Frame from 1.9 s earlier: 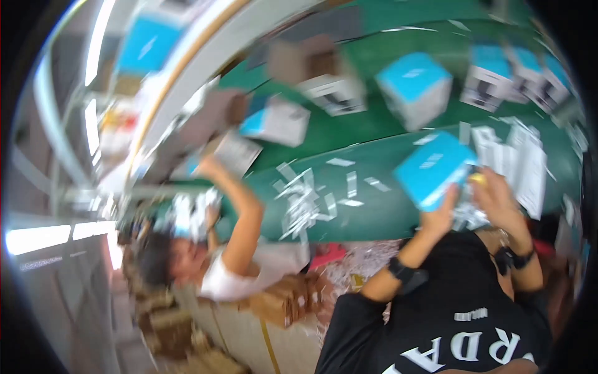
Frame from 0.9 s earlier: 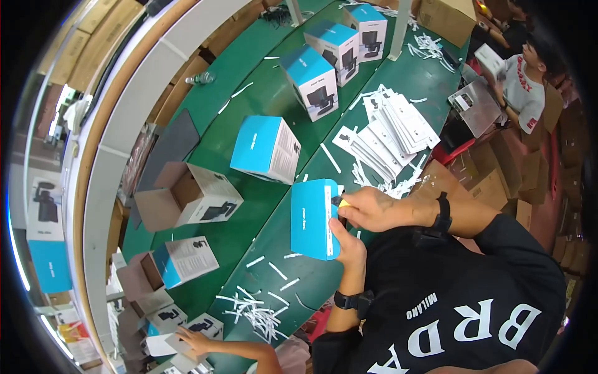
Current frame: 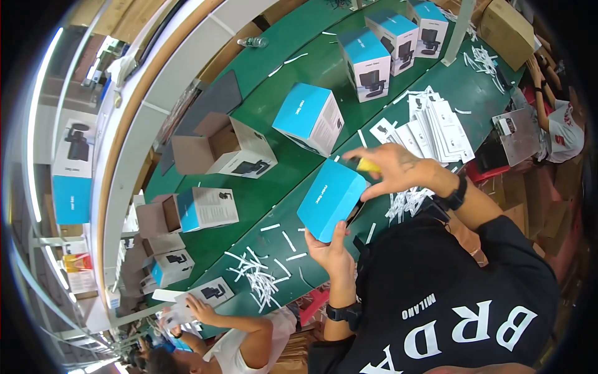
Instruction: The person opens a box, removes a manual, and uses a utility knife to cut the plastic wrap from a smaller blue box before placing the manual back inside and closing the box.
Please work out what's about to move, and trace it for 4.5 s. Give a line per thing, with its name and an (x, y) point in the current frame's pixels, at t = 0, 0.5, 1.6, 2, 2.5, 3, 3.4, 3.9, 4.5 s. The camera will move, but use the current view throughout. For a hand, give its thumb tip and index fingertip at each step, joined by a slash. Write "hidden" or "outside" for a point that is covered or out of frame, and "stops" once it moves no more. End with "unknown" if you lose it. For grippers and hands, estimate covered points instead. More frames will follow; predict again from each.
yellow utility knife: (366, 165) (375, 194) (381, 212) (383, 218) (381, 202) (405, 171) (429, 153) (451, 136) (439, 157)
blue and white product box: (333, 200) (333, 202) (341, 202) (339, 200) (342, 197) (309, 123) (332, 93) stops
blue and white product box: (235, 150) (235, 150) (235, 150) (235, 150) (235, 150) (235, 150) (235, 150) (289, 153) (329, 204)
white paper manual: hidden hidden hidden hidden hidden hidden hidden (440, 126) (393, 124)
left hand: (340, 222)/(318, 212) (333, 232)/(315, 226) (364, 230)/(355, 195) (364, 223)/(346, 185) (337, 236)/(331, 187) (321, 153)/(295, 121) (318, 115)/(298, 92) (264, 191)/(268, 177) (308, 264)/(303, 249)
right hand: (366, 198)/(361, 167) (368, 211)/(362, 192) (379, 218)/(371, 215) (376, 216)/(369, 210) (374, 210)/(368, 201) (391, 180)/(389, 172) (407, 157)/(410, 141) (437, 141)/(446, 132) (414, 153)/(415, 154)

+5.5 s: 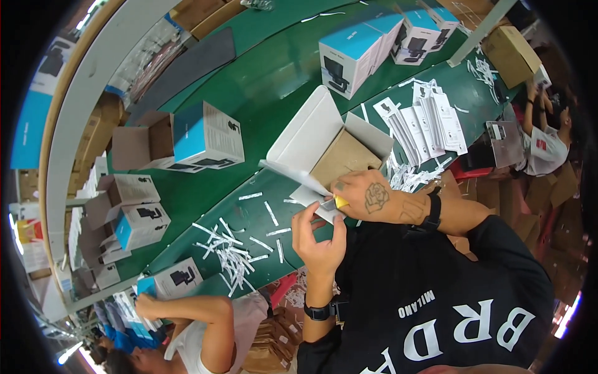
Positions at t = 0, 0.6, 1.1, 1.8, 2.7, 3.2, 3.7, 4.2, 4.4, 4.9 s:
yellow utility knife: (340, 201) (355, 182) (348, 212) (382, 140) (377, 142) (419, 173) (337, 180) (317, 184) (316, 183) (415, 149)
left hand: (334, 218)/(316, 203) (324, 221)/(311, 207) (317, 233)/(294, 219) (380, 186)/(360, 156) (379, 189)/(359, 160) (378, 190)/(352, 163) (367, 199)/(357, 185) (364, 202)/(357, 192) (362, 201)/(356, 191) (368, 209)/(356, 187)
right hand: (341, 207)/(340, 195) (345, 189)/(334, 171) (351, 213)/(329, 201) (388, 150)/(373, 127) (378, 140)/(384, 142) (412, 172)/(431, 167) (347, 176)/(354, 166) (318, 188)/(329, 176) (312, 191)/(323, 177) (419, 156)/(412, 150)

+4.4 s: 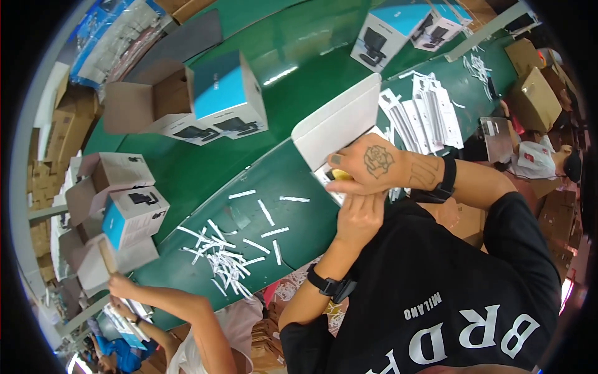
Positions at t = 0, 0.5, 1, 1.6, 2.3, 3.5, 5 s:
yellow utility knife: (338, 174) (429, 143) (427, 151) (424, 164) (405, 169) (415, 165) (405, 193)
blue and white product box: (346, 154) (355, 208) (402, 204) (437, 154) (440, 168) (447, 165) (406, 171)
left hand: (382, 194)/(377, 183) (388, 201)/(377, 179) (406, 182)/(383, 169) (384, 181)/(374, 169) (388, 181)/(375, 166) (376, 212)/(340, 191) (372, 212)/(359, 183)
right hand: (335, 183)/(345, 168) (432, 150)/(426, 144) (390, 98)/(380, 97) (426, 179)/(425, 174) (401, 182)/(401, 178) (411, 189)/(401, 161) (387, 197)/(388, 180)

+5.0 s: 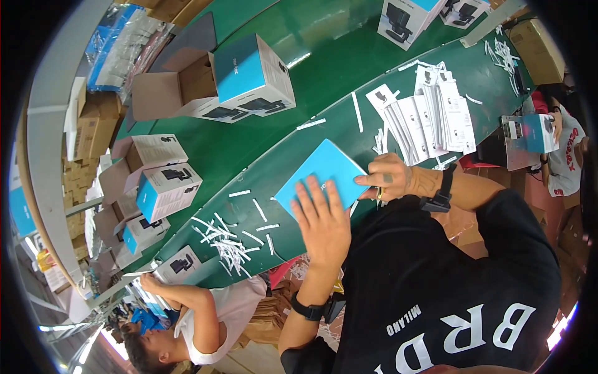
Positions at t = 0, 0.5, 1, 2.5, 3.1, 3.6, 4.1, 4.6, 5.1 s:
yellow utility knife: (379, 194) (380, 196) (429, 139) hidden (238, 315) (289, 287) (294, 224) (302, 206) (292, 213)
blue and white product box: (322, 182) (329, 178) (333, 125) (310, 39) stops
blue and white product box: (193, 89) (193, 89) (193, 89) (280, 227) (278, 219) (280, 222) (281, 231) (287, 227) (288, 228)
white paper manual: hidden hidden hidden (453, 97) (235, 259) (275, 248) hidden hidden hidden
left hand: (347, 210)/(330, 181) (344, 201)/(320, 166) (331, 170)/(321, 118) (299, 275)/(295, 273) (302, 273)/(289, 274) (283, 274)/(267, 270) (308, 243)/(264, 235) (334, 232)/(284, 222) (335, 232)/(285, 223)
right hand: (362, 196)/(359, 180) (360, 200)/(354, 188) (414, 154)/(408, 137) (456, 78)/(457, 71) (268, 255)/(227, 260) (310, 254)/(289, 263) (307, 218)/(298, 188) (325, 199)/(310, 191) (312, 205)/(316, 201)

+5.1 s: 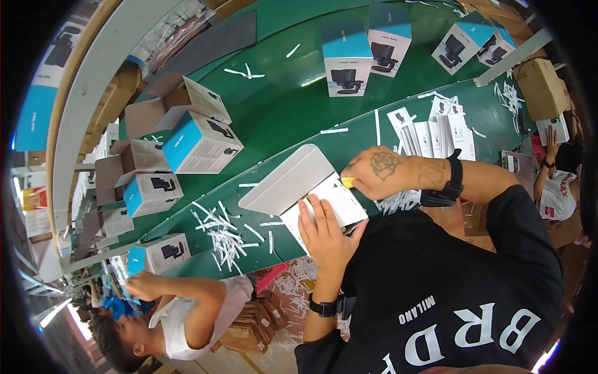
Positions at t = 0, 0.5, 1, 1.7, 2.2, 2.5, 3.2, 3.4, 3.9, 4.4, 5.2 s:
yellow utility knife: (348, 182) (321, 206) (295, 229) (283, 232) (393, 181) (409, 158) (430, 165) (410, 147) (383, 126) (356, 204) (357, 217)
left hand: (364, 219)/(323, 201) (356, 223)/(328, 202) (346, 236)/(343, 228) (346, 239)/(347, 233) (348, 268)/(350, 260) (324, 267)/(307, 257) (363, 225)/(336, 209) (354, 224)/(337, 208) (351, 217)/(333, 204) (315, 233)/(317, 214) (345, 230)/(335, 208)
right hand: (351, 187)/(354, 185) (422, 186)/(423, 175) (311, 228)/(308, 213) (300, 236)/(302, 224) (387, 194)/(394, 177) (408, 169)/(409, 151) (331, 174)/(330, 169) (367, 145)/(369, 139) (385, 138)/(388, 128) (360, 226)/(354, 207) (355, 228)/(362, 214)

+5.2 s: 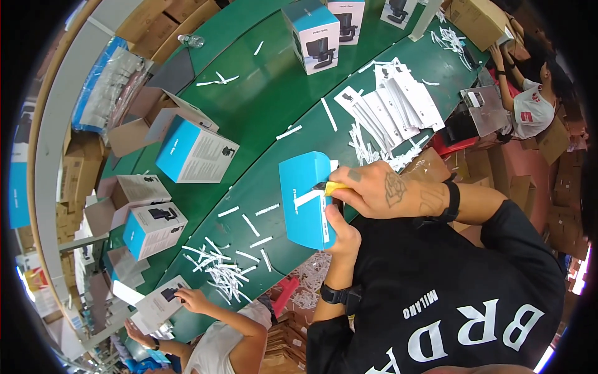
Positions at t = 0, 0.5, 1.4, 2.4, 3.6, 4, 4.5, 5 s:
yellow utility knife: (333, 188) (331, 191) (328, 154) hidden (326, 206) (329, 216) (323, 212) (325, 225)
blue and white product box: (308, 200) (308, 201) (297, 198) (286, 206) (280, 220) (279, 225) (278, 228) (275, 232)
left hand: (325, 205)/(309, 188) (327, 211)/(310, 194) (345, 217)/(326, 209) (305, 241)/(277, 232) (310, 249)/(279, 226) (309, 247)/(283, 224) (292, 275)/(279, 251) (300, 267)/(282, 250)
right hand: (334, 197)/(336, 182) (319, 201)/(334, 186) (333, 185)/(310, 163) (323, 199)/(312, 186) (319, 212)/(300, 211) (320, 217)/(298, 217) (321, 216)/(300, 218) (316, 225)/(299, 223)

